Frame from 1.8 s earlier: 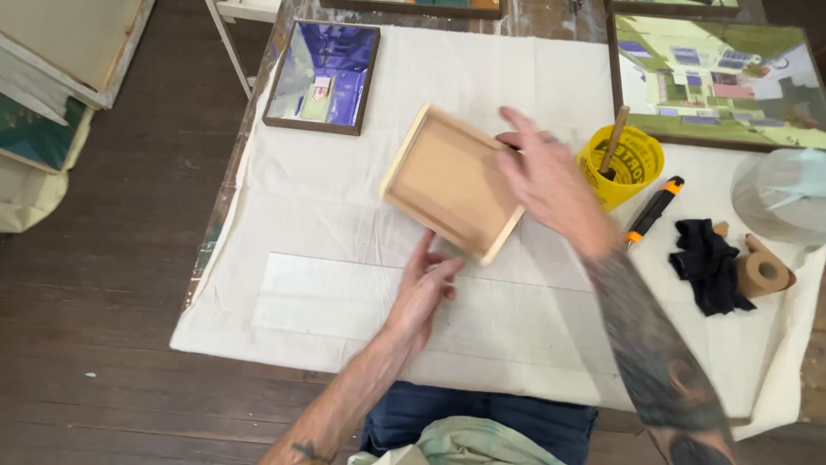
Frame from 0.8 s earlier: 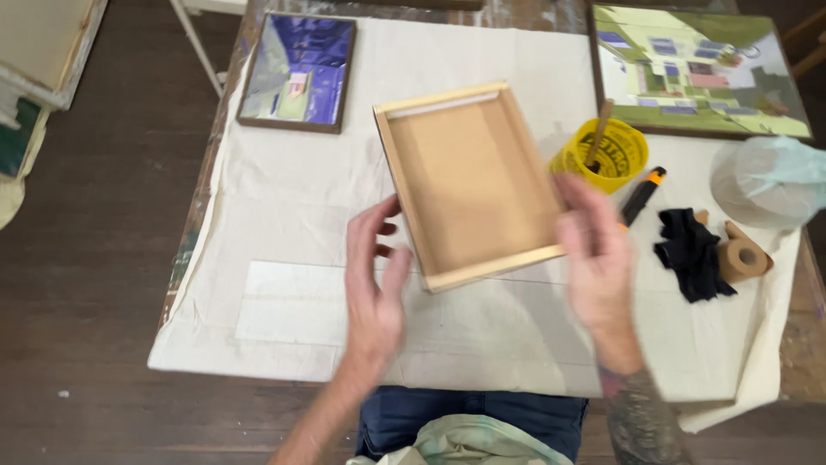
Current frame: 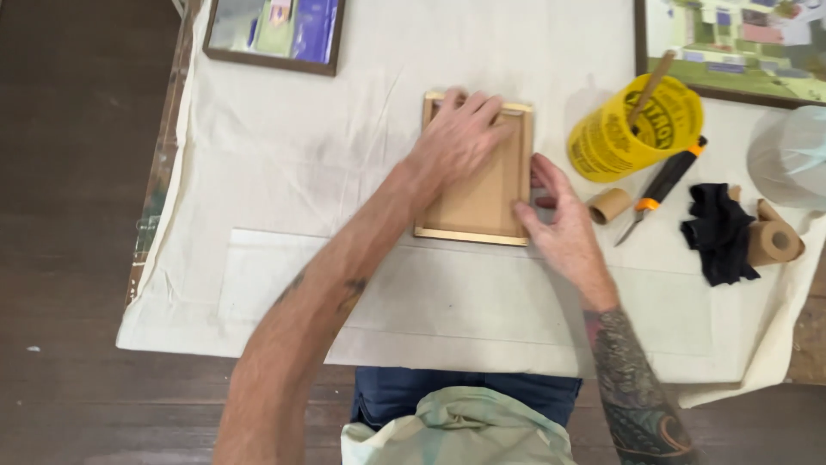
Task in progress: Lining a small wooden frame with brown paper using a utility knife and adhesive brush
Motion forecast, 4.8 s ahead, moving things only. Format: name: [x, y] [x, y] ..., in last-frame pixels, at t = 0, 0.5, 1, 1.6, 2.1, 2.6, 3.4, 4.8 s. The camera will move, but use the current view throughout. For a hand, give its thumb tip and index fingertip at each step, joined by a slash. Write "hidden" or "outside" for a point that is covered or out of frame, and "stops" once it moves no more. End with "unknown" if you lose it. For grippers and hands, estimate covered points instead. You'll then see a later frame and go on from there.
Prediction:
left hand: [496, 142]/[504, 134] [505, 129]/[510, 117] [507, 126]/[509, 117] [509, 123]/[502, 118] [506, 166]/[509, 155] [501, 225]/[499, 216] [501, 259]/[499, 236] [426, 106]/[436, 78]
right hand: [517, 207]/[538, 156] [512, 202]/[534, 153] [513, 203]/[533, 155] [513, 205]/[532, 154] [521, 199]/[532, 156] [538, 190]/[529, 155] [540, 195]/[529, 157] [455, 211]/[433, 187]

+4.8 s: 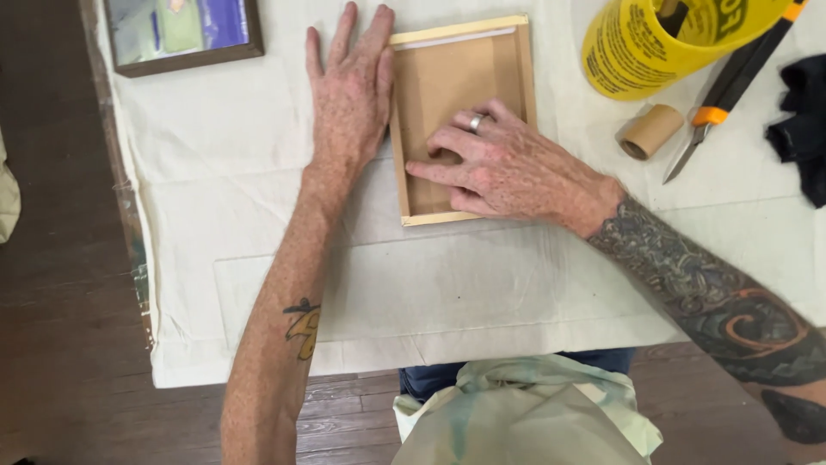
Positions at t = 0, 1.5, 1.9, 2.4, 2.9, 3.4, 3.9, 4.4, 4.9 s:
small roll of brown paper tape: [649, 132] [649, 132] [649, 132] [649, 132] [658, 135] [569, 245] [529, 281] [536, 226] [506, 191]
left hand: [386, 54]/[388, 11] [386, 50]/[391, 13] [384, 48]/[389, 11] [384, 49]/[383, 3] [532, 140]/[561, 84] [579, 287]/[608, 242] [516, 293]/[504, 246] [405, 234]/[392, 230] [395, 207]/[392, 191]
right hand: [446, 187]/[411, 166] [420, 96]/[414, 68] [435, 198]/[418, 161] [468, 206]/[454, 158] [638, 174]/[681, 123] [585, 253]/[571, 211] [516, 309]/[527, 258] [527, 266]/[543, 189] [506, 228]/[507, 163]

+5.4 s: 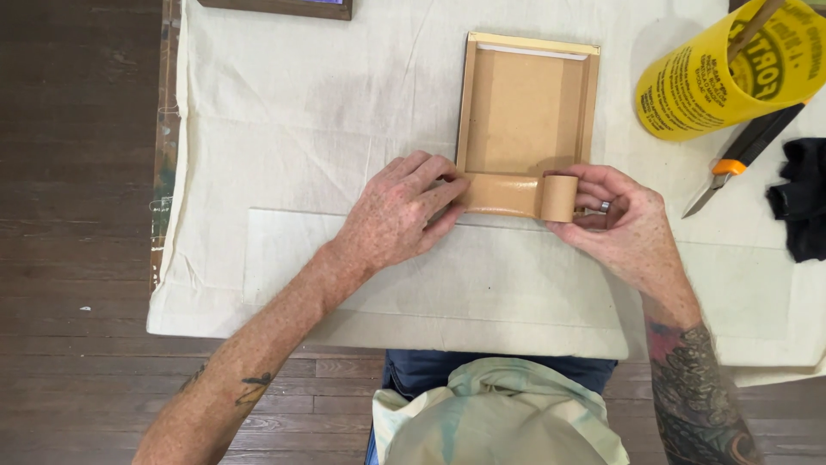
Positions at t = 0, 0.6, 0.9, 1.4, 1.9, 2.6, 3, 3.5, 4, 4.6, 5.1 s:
small roll of brown paper tape: [558, 198] [560, 198] [560, 199] [561, 198] [561, 198] [618, 205] [627, 206] [621, 204] [598, 204] [593, 204] [602, 200]
left hand: [461, 200]/[462, 187] [461, 206]/[457, 188] [461, 206]/[460, 184] [466, 204]/[463, 189] [462, 208]/[458, 195] [464, 207]/[464, 194] [464, 206]/[467, 194] [464, 207]/[467, 195] [459, 205]/[459, 197] [460, 210]/[456, 204] [515, 188]/[547, 177]
right hand: [549, 230]/[560, 175] [552, 229]/[564, 176] [553, 229]/[564, 177] [554, 230]/[566, 178] [554, 230]/[566, 177] [618, 234]/[620, 188] [619, 236]/[623, 181] [619, 234]/[617, 181] [599, 231]/[618, 208] [589, 226]/[606, 208] [620, 233]/[606, 189]

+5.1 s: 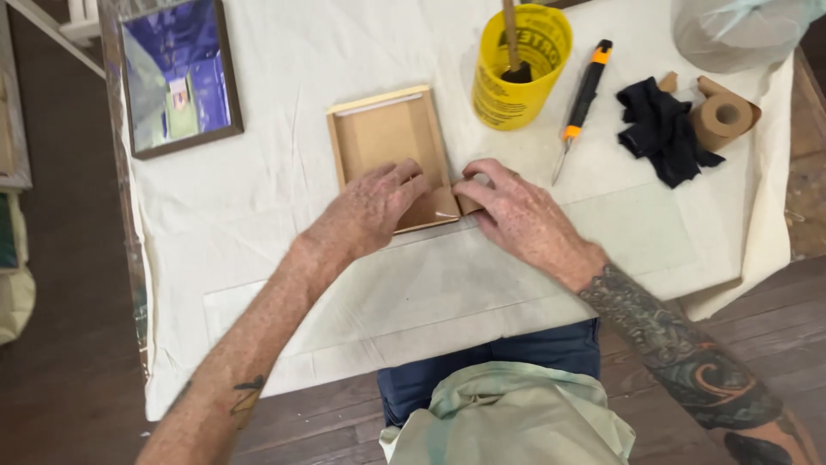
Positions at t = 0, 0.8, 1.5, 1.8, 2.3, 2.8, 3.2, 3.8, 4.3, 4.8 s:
small roll of brown paper tape: [467, 196] [485, 209] [480, 202] [482, 198] [484, 195] [495, 196] [496, 201] [500, 203] [492, 198] [488, 193]
black and orange utility knife: [585, 103] [585, 103] [585, 103] [585, 103] [585, 103] [585, 103] [585, 103] [585, 103] [579, 109] [629, 199]
left hand: [397, 210]/[419, 193] [475, 217]/[473, 201] [482, 197]/[483, 180] [483, 189]/[478, 176] [482, 182]/[479, 173] [493, 185]/[488, 171] [494, 184]/[491, 172] [501, 189]/[489, 171] [488, 185]/[479, 171] [481, 175]/[482, 168]
right hand: [484, 218]/[454, 188] [496, 216]/[494, 194] [507, 191]/[505, 160] [511, 190]/[510, 162] [513, 191]/[522, 160] [510, 175]/[507, 164] [515, 182]/[519, 178] [503, 177]/[506, 173] [576, 118]/[571, 121] [620, 218]/[598, 161]

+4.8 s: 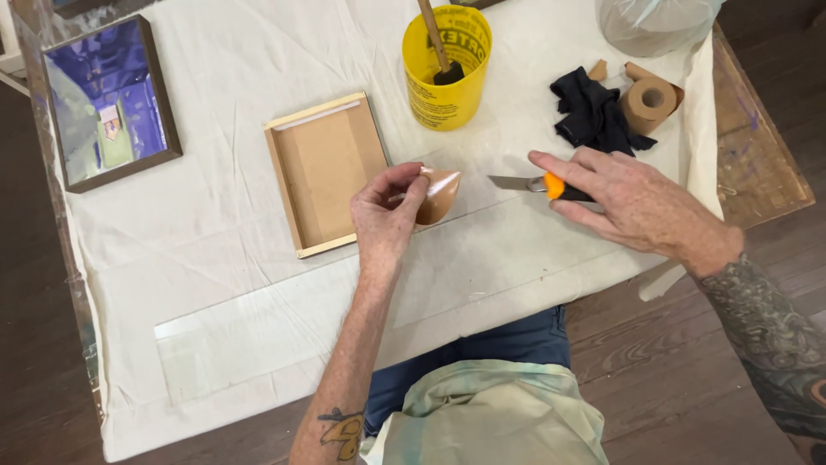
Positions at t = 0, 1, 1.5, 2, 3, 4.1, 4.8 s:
small roll of brown paper tape: [431, 196] [432, 196] [433, 189] [438, 189] [429, 188] [345, 155] [345, 155]
strip of brown paper tape: hidden hidden hidden hidden [451, 172] [754, 236] [791, 256]
black and orange utility knife: [570, 189] [519, 173] [521, 166] [524, 167] [568, 140] [450, 101] [450, 101]
left hand: [422, 178]/[423, 171] [447, 191]/[444, 172] [444, 185]/[446, 167] [452, 185]/[447, 160] [450, 186]/[453, 163] [778, 213]/[786, 206] [799, 230]/[800, 229]
right hand: [559, 209]/[532, 154] [518, 187]/[493, 149] [518, 173]/[499, 144] [522, 176]/[499, 144] [555, 159]/[555, 100] [744, 245]/[771, 236] [796, 255]/[796, 224]

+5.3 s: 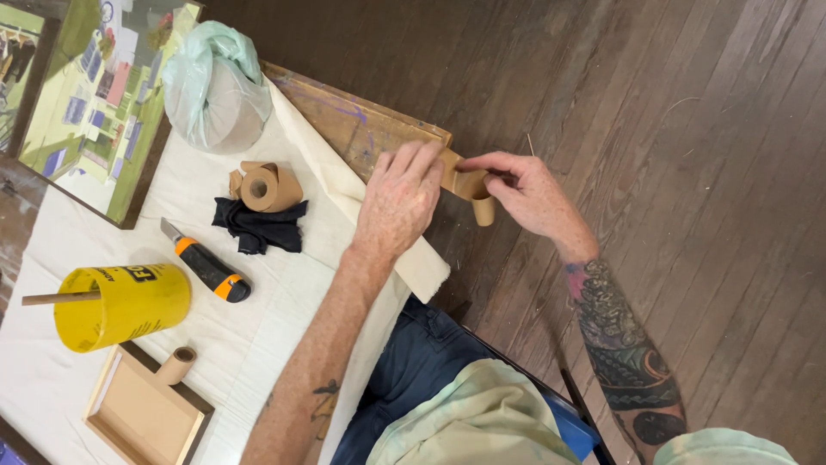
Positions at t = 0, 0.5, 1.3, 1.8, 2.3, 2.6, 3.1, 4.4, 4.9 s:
strip of brown paper tape: [467, 185] [467, 180] [467, 175] [459, 175] [462, 175] [458, 172] [438, 162] [397, 126] [249, 367]
left hand: [436, 171]/[440, 164] [437, 174]/[443, 165] [440, 172]/[439, 166] [439, 170]/[445, 160] [441, 166]/[443, 162] [426, 165]/[428, 158] [408, 156]/[407, 148] [348, 121]/[332, 108] [218, 393]/[209, 375]
right hand: [489, 179]/[459, 163] [489, 176]/[469, 167] [491, 176]/[466, 164] [477, 187]/[481, 185] [486, 192]/[496, 176] [487, 193]/[493, 174] [464, 183]/[469, 164] [431, 139]/[451, 108] [280, 331]/[261, 344]

